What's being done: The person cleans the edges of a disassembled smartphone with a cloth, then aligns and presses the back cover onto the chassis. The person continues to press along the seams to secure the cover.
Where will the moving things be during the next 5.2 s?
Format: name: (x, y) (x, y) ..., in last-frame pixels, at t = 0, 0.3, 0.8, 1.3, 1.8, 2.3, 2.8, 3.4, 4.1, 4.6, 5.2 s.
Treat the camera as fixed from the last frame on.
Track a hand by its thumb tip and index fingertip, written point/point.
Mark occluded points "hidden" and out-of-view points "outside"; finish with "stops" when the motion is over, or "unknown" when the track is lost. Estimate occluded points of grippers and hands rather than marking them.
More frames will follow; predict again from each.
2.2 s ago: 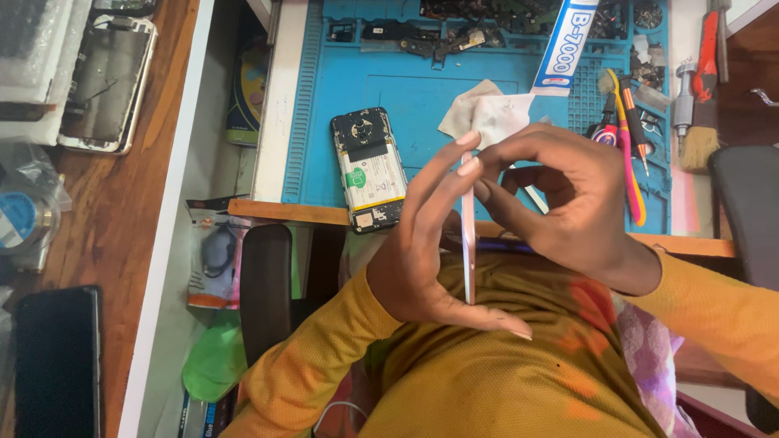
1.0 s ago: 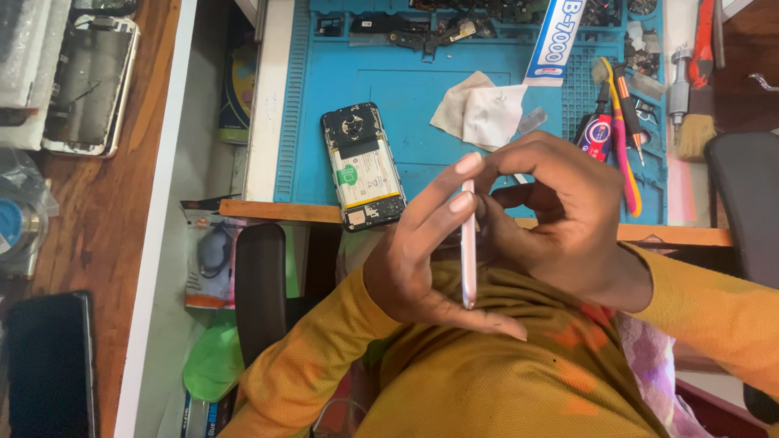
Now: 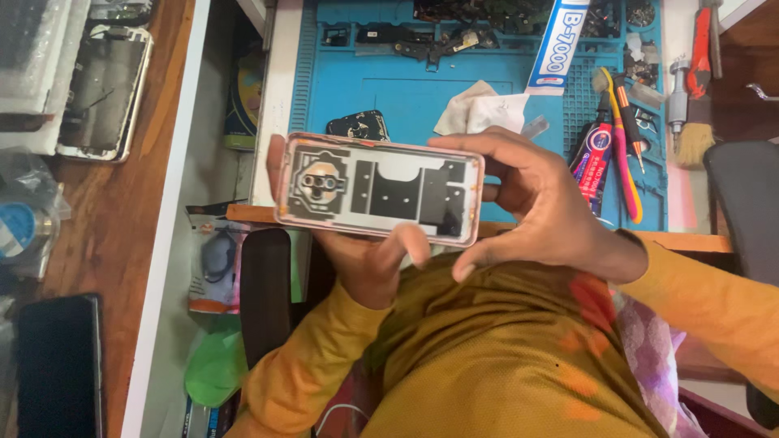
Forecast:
pink-edged phone back cover: (380, 190) (467, 164) (570, 192) (545, 203) (529, 211) (527, 216) (531, 212) (521, 213) (542, 242) (544, 259) (531, 273)
left hand: (421, 256)/(287, 150) (326, 247)/(340, 168) (486, 238)/(489, 220) (473, 234)/(473, 230) (475, 234)/(464, 230) (476, 235)/(463, 229) (476, 233)/(464, 229) (475, 233)/(474, 211) (474, 233)/(474, 205) (467, 240)/(471, 215) (453, 236)/(461, 213)
right hand: (457, 271)/(432, 141) (602, 196)/(527, 87) (684, 115)/(533, 125) (628, 170)/(510, 135) (585, 204)/(501, 148) (579, 219)/(497, 152) (592, 204)/(499, 154) (576, 170)/(490, 151) (630, 299)/(522, 172) (631, 342)/(524, 190) (546, 329)/(507, 207)

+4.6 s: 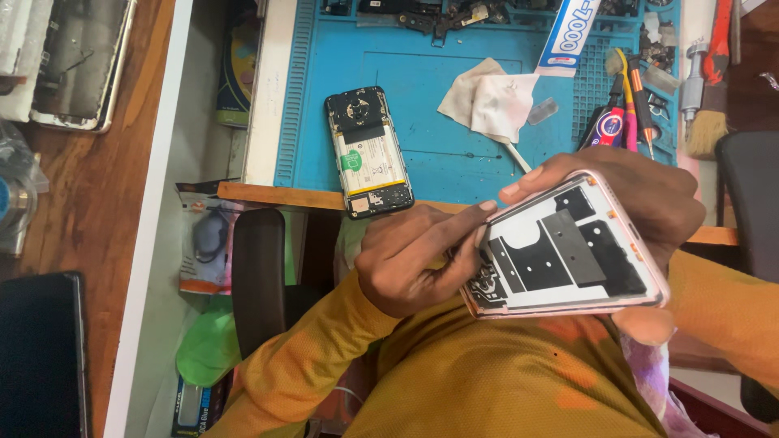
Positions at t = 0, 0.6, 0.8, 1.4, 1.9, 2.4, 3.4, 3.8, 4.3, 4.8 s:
pink-edged phone back cover: (560, 252) (545, 268) (550, 268) (538, 266) (537, 206) (521, 197) (528, 179) (534, 174) (540, 173) (556, 164)
left hand: (475, 228)/(482, 201) (460, 222)/(472, 199) (467, 225)/(474, 200) (464, 218)/(473, 196) (469, 209)/(472, 191) (468, 206)/(475, 184) (470, 218)/(479, 169) (471, 212)/(484, 163) (469, 217)/(487, 159) (474, 207)/(490, 159)
right hand: (656, 347)/(541, 176) (565, 331)/(522, 194) (599, 361)/(532, 192) (586, 368)/(525, 191) (644, 182)/(500, 128) (605, 112)/(479, 116) (625, 86)/(498, 102) (637, 74)/(503, 91) (656, 81)/(508, 88) (685, 68)/(523, 77)

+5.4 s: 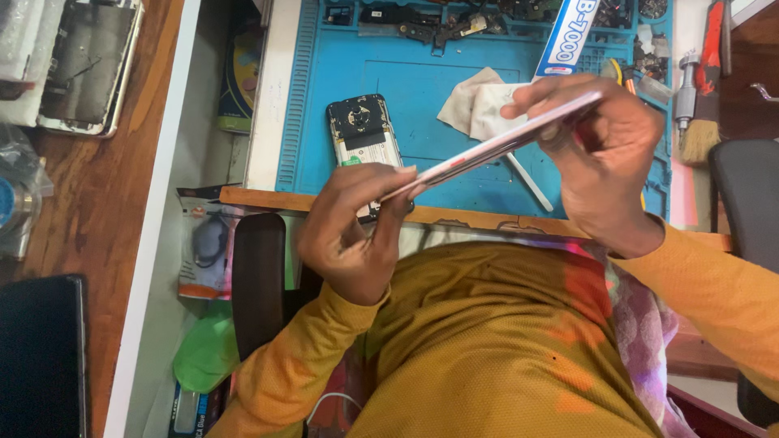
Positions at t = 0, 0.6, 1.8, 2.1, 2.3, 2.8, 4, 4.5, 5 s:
pink-edged phone back cover: (489, 148) (471, 205) (420, 206) (419, 203) (420, 202) (429, 212) (424, 211) stops
left hand: (409, 185)/(401, 169) (414, 208)/(410, 201) (388, 183)/(381, 184) (387, 182)/(380, 184) (392, 180)/(385, 183) (413, 192)/(406, 195) (405, 179)/(400, 184) (407, 181)/(403, 185) (399, 179)/(395, 186)
right hand: (537, 123)/(542, 112) (514, 180)/(526, 176) (441, 239)/(469, 180) (441, 238)/(461, 171) (441, 240)/(456, 178) (441, 233)/(470, 164) (444, 222)/(461, 168) (446, 226)/(443, 158) (445, 222)/(447, 171)

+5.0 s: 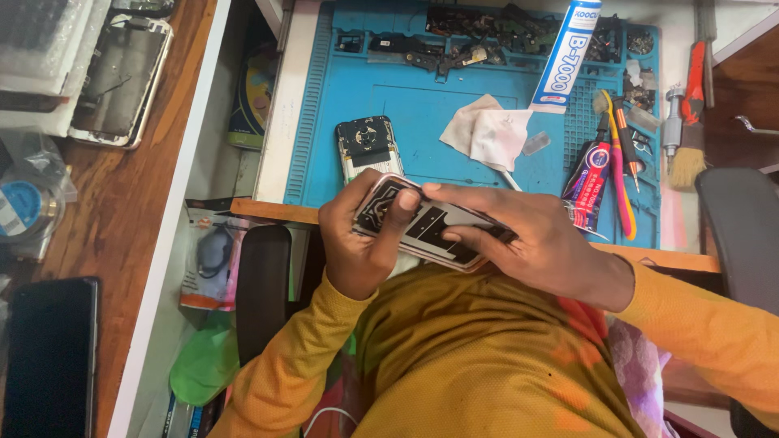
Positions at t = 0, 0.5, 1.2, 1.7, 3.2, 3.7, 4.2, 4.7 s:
pink-edged phone back cover: (432, 225) (433, 226) (439, 195) (295, 176) (416, 154) (439, 161) (454, 168) (457, 167)
black smartphone chassis with cracked screen: (368, 148) (368, 148) (368, 148) (368, 148) (567, 115) (503, 133) (499, 144) (493, 146)
left hand: (412, 193)/(407, 200) (413, 193)/(407, 199) (404, 205)/(401, 162) (267, 158)/(303, 120) (394, 138)/(428, 104) (446, 170)/(442, 112) (465, 181)/(453, 128) (472, 183)/(438, 107)
right hand: (453, 236)/(457, 188) (453, 240)/(447, 184) (463, 211)/(507, 98) (424, 157)/(425, 170) (613, 87)/(513, 90) (493, 170)/(526, 99) (493, 170)/(520, 111) (506, 165)/(518, 115)

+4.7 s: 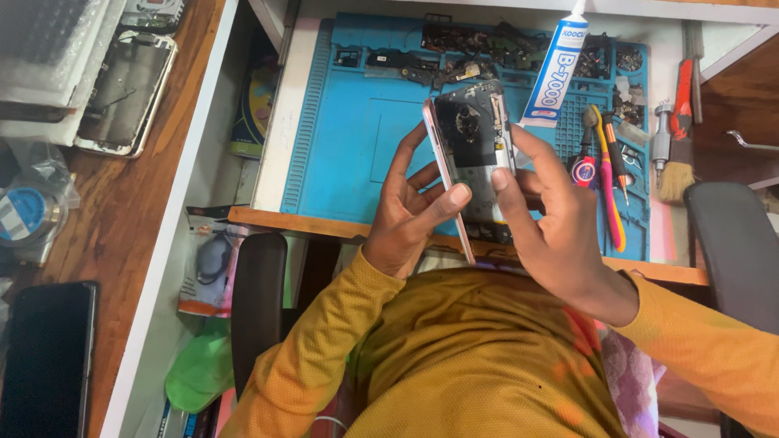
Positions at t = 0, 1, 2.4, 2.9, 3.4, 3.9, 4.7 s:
pink-edged phone back cover: (449, 178) (451, 183) (454, 192) (471, 189) (472, 196) (480, 197) (478, 258)
black smartphone chassis with cracked screen: (480, 158) (463, 166) (451, 188) (469, 184) (473, 192) (478, 194) (446, 194)
left hand: (462, 193)/(431, 119) (470, 199)/(429, 120) (485, 192)/(424, 167) (486, 195)/(436, 164) (436, 192)/(434, 190) (449, 198)/(441, 197) (446, 231)/(458, 212)
right hand: (496, 177)/(507, 128) (476, 201)/(478, 142) (481, 203)/(459, 175) (496, 193)/(469, 172) (495, 197)/(472, 176) (515, 199)/(477, 182) (490, 249)/(492, 211)

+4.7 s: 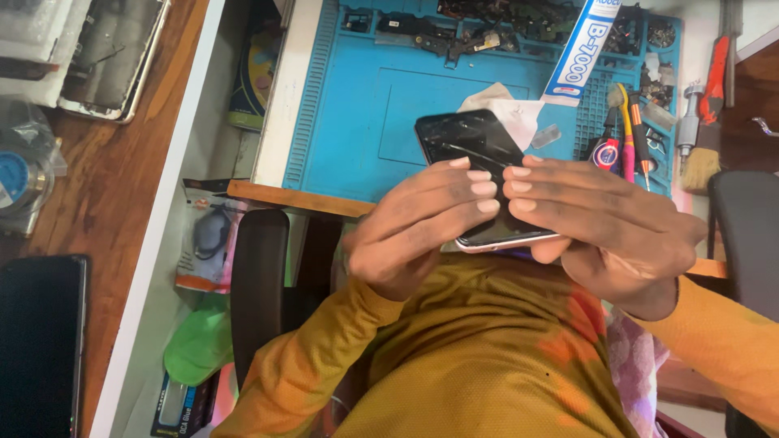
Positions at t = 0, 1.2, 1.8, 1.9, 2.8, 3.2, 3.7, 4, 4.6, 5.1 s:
pink-edged phone back cover: (505, 245) (465, 160) (465, 131) (465, 126) (492, 169) (494, 170) (492, 173) (495, 175) (518, 171) (522, 173)
black smartphone chassis with cracked screen: (487, 173) (470, 137) (453, 133) (443, 133) (492, 177) (494, 177) (492, 180) (497, 181) (518, 177) (522, 179)
left hand: (470, 214)/(485, 193) (489, 249)/(489, 192) (367, 115)/(411, 101) (361, 123)/(401, 102) (466, 173)/(476, 164) (470, 174)/(470, 152) (437, 184)/(467, 151) (490, 193)/(477, 161) (502, 186)/(507, 160) (507, 191)/(510, 167)
right hand: (519, 235)/(524, 193) (544, 166)/(502, 167) (511, 178)/(473, 167) (499, 190)/(478, 174) (513, 176)/(509, 138) (514, 171)/(515, 143) (516, 175)/(516, 144) (536, 164)/(537, 147) (554, 159)/(533, 152) (561, 162)/(539, 153)

